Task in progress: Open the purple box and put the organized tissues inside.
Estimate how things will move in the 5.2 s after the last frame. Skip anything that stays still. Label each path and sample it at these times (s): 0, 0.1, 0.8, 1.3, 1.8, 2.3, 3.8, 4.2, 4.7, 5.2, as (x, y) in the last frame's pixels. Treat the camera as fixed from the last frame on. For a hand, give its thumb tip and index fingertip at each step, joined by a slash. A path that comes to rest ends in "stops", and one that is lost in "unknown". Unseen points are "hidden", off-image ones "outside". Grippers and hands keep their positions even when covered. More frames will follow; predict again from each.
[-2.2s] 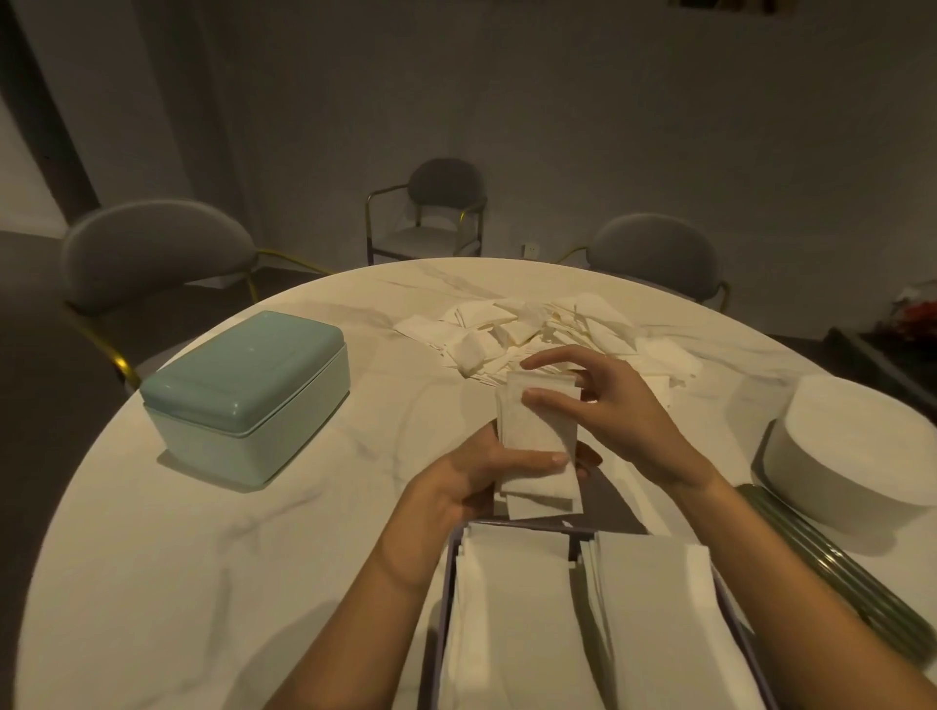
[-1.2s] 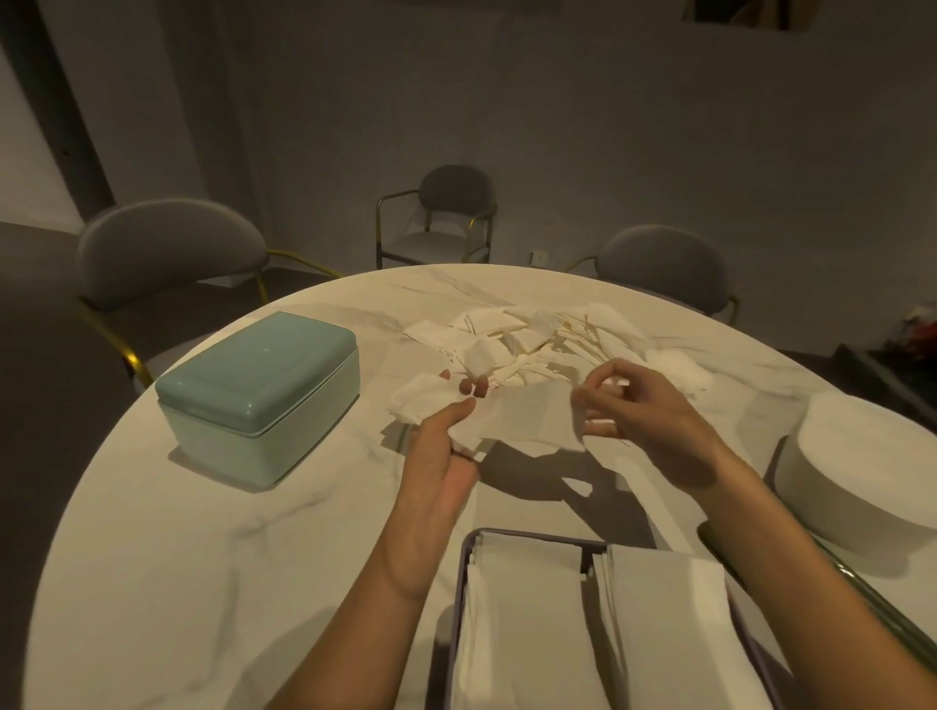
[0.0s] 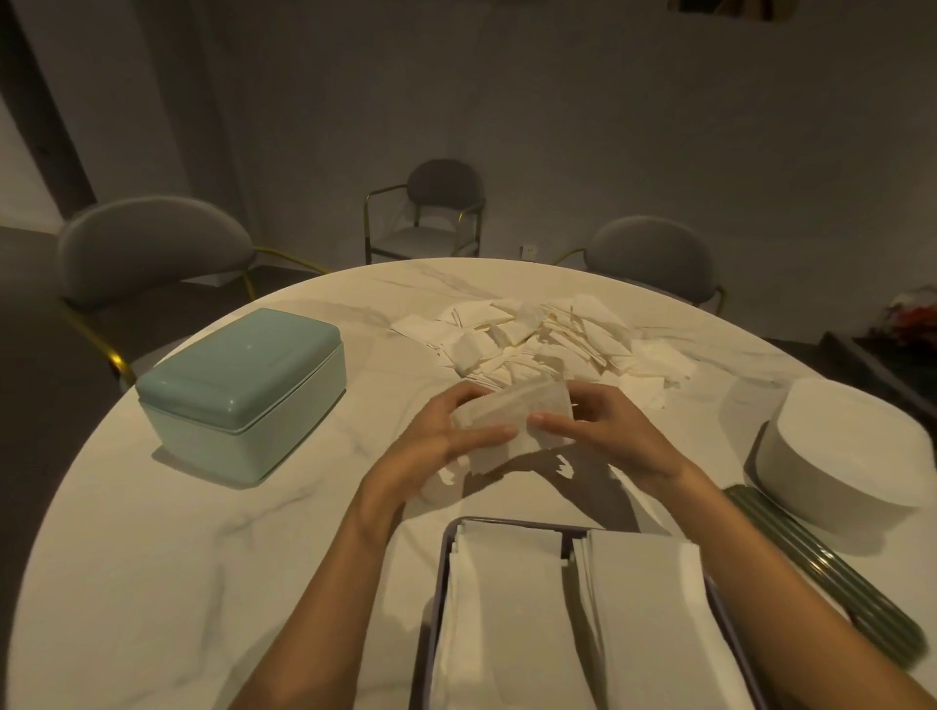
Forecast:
first stack of white tissues: (511, 419) (509, 421) (502, 422) (510, 422) (519, 461) (537, 458) (511, 608) (516, 604) stops
left hand: (521, 431)/(506, 406) (507, 426)/(497, 402) (497, 424)/(487, 394) (486, 406)/(486, 376) (499, 454)/(495, 431) (539, 469)/(520, 421) (521, 650)/(449, 533) (532, 680)/(467, 547) (537, 578)/(468, 507) (501, 384)/(497, 403)
right hand: (535, 414)/(528, 395) (530, 421)/(528, 403) (513, 437)/(517, 379) (544, 429)/(539, 373) (560, 457)/(557, 435) (548, 484)/(550, 418) (500, 530)/(528, 479) (499, 512)/(528, 485) (517, 493)/(539, 465) (585, 320)/(606, 307)

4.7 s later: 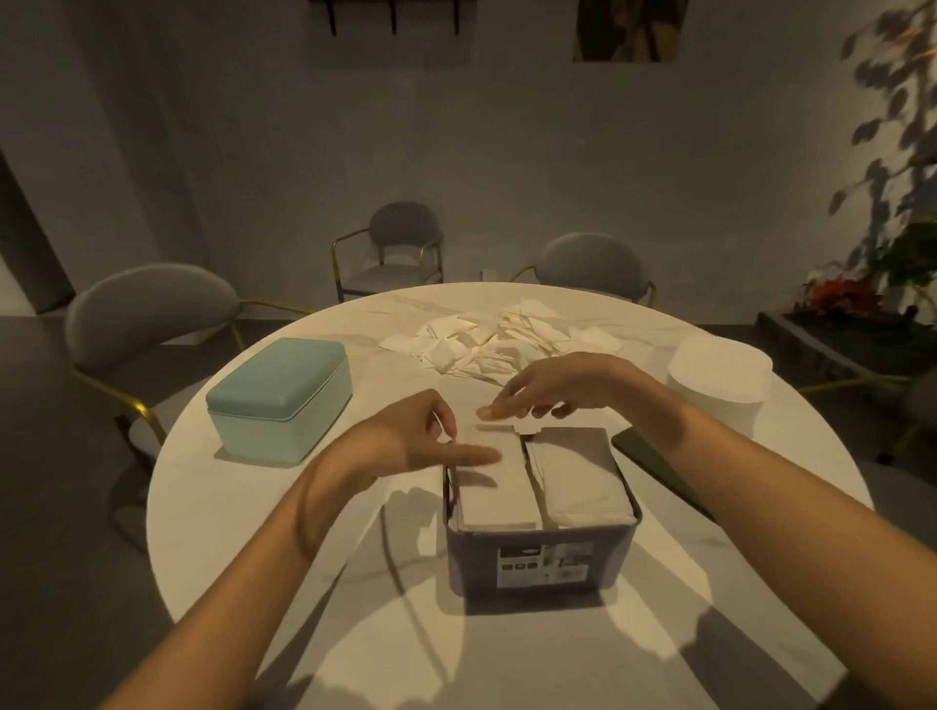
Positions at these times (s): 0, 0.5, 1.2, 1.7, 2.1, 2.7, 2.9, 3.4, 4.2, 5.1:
second stack of white tissues: hidden (541, 327) (526, 327) (483, 366) (483, 354) (509, 343) (511, 344) (503, 366) (467, 384) (492, 393)
left hand: (500, 451)/(456, 433) (471, 367)/(469, 382) (468, 368)/(466, 375) (479, 376)/(459, 368) (454, 371)/(445, 375) (450, 387)/(461, 361) (452, 373)/(461, 355) (495, 386)/(483, 373) (464, 360)/(455, 349) (484, 351)/(502, 365)
right hand: (485, 416)/(503, 415) (528, 316)/(543, 305) (515, 306)/(521, 306) (485, 351)/(481, 350) (509, 336)/(506, 338) (527, 307)/(519, 305) (520, 304)/(507, 301) (534, 320)/(531, 318) (478, 351)/(480, 349) (492, 319)/(497, 331)

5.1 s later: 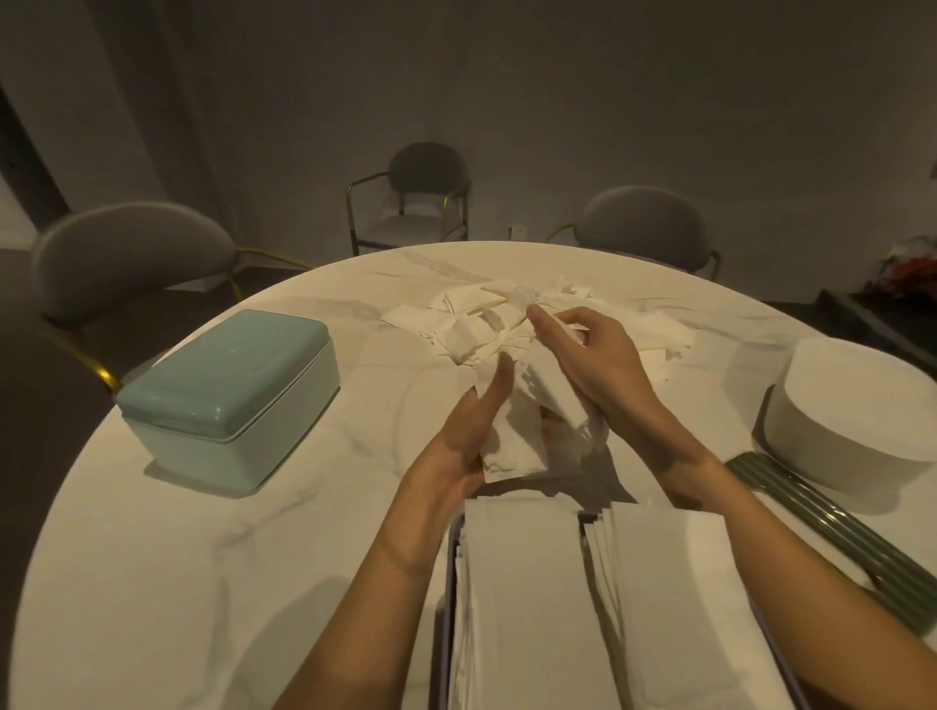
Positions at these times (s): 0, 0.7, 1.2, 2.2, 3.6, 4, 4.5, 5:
second stack of white tissues: (527, 410) (508, 396) (497, 421) (506, 411) (491, 420) (443, 406) (447, 406) (497, 408)
left hand: (521, 353)/(543, 367) (471, 359)/(513, 374) (466, 355)/(514, 368) (514, 377)/(517, 372) (494, 363)/(516, 372) (447, 362)/(459, 351) (448, 365)/(462, 356) (477, 352)/(519, 370)
right hand: (535, 304)/(539, 319) (510, 347)/(516, 342) (487, 427)/(488, 370) (532, 341)/(534, 331) (519, 356)/(520, 344) (538, 458)/(510, 415) (545, 357)/(532, 344) (499, 368)/(505, 349)

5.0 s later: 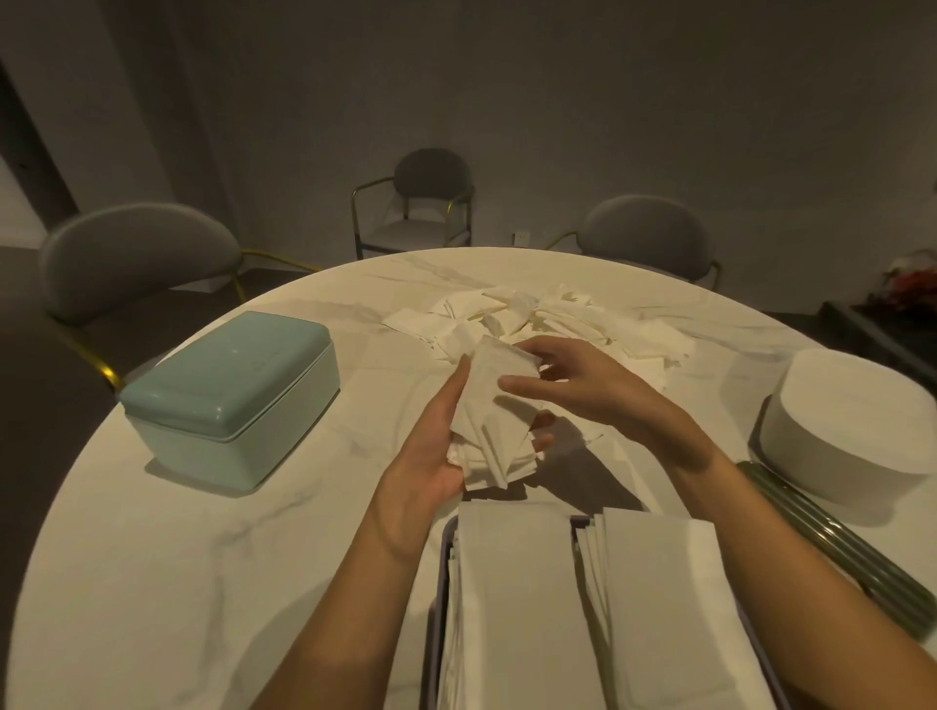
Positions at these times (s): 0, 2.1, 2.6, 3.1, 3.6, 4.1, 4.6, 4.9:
second stack of white tissues: (493, 413) (460, 412) (460, 403) (434, 401) (440, 397) (446, 397) (445, 403) (442, 405)
left hand: (475, 357)/(516, 375) (488, 393)/(503, 384) (472, 416)/(455, 392) (426, 352)/(436, 375) (457, 385)/(435, 364) (453, 408)/(435, 363) (436, 384)/(432, 364) (433, 392)/(441, 376)
right hand: (497, 374)/(503, 355) (473, 415)/(467, 411) (479, 390)/(475, 369) (453, 425)/(451, 351) (466, 396)/(451, 366) (464, 391)/(455, 364) (466, 405)/(451, 352) (467, 402)/(455, 355)

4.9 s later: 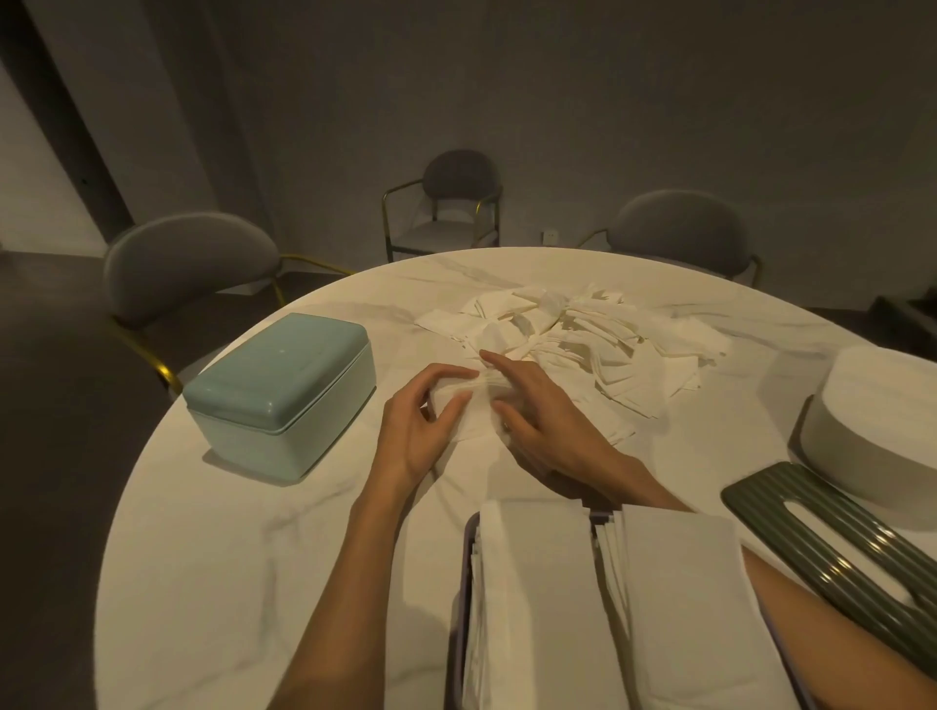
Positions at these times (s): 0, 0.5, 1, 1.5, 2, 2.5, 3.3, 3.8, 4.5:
second stack of white tissues: (474, 403) (516, 382) (585, 564) (751, 688) outside outside outside outside outside
green ribbed slotted lid: (845, 550) (845, 550) (845, 550) (845, 550) (845, 550) (845, 550) (845, 550) (845, 550) (768, 474)
left hand: (466, 390)/(473, 374) (499, 362)/(483, 329) (558, 502)/(506, 417) (710, 627)/(621, 477) (716, 681)/(660, 525) (615, 593)/(592, 500) (609, 704)/(597, 577) outside/(589, 570) (571, 531)/(558, 483)
right hand: (499, 400)/(487, 353) (541, 348)/(540, 319) (560, 409)/(539, 394) (649, 486)/(655, 468) (727, 687)/(679, 548) (724, 704)/(668, 534) (729, 700)/(660, 541) (710, 657)/(659, 545) (755, 521)/(778, 477)

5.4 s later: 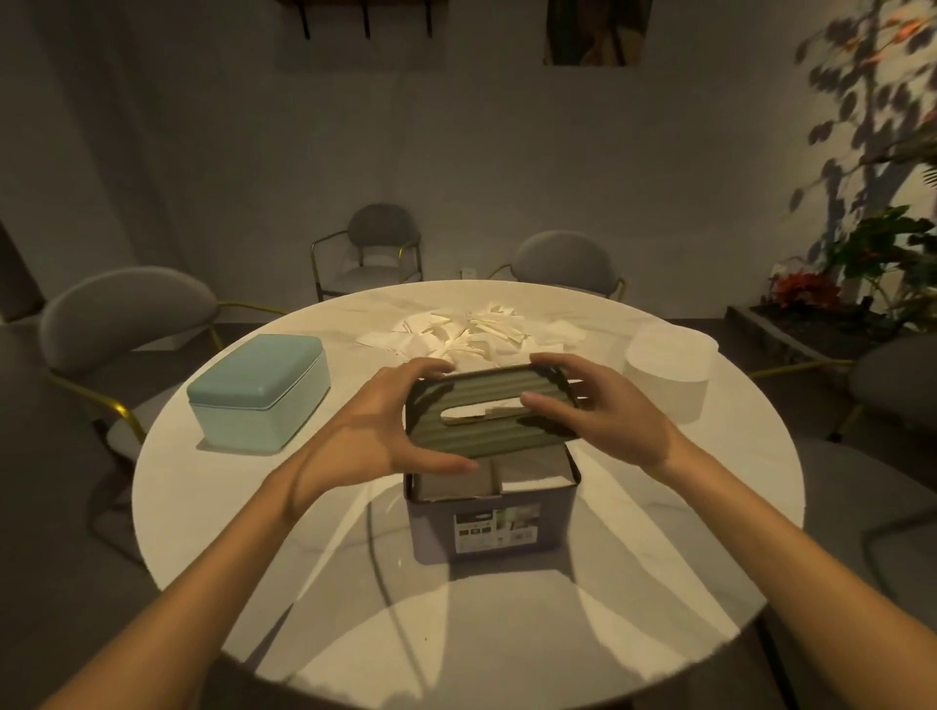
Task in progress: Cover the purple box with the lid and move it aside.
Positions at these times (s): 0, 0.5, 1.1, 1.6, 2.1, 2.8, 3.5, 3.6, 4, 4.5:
second stack of white tissues: (533, 468) hidden hidden (524, 447) (522, 453) hidden hidden hidden hidden hidden
green ribbed slotted lid: (490, 410) (485, 445) (487, 442) (408, 381) (399, 394) (491, 437) (475, 451) (473, 451) (472, 464) (457, 471)
left hand: (475, 466)/(461, 369) (474, 503)/(467, 420) (469, 490)/(465, 408) (386, 426)/(369, 363) (397, 430)/(373, 371) (475, 482)/(467, 392) (471, 504)/(466, 415) (470, 502)/(464, 415) (457, 501)/(454, 414) (444, 505)/(438, 422)
right hand: (529, 400)/(527, 357) (516, 440)/(522, 403) (538, 478)/(517, 394) (528, 473)/(503, 400) (528, 480)/(505, 420) (530, 393)/(516, 383) (499, 424)/(506, 410) (499, 425)/(506, 411) (503, 425)/(501, 415) (487, 433)/(489, 419)

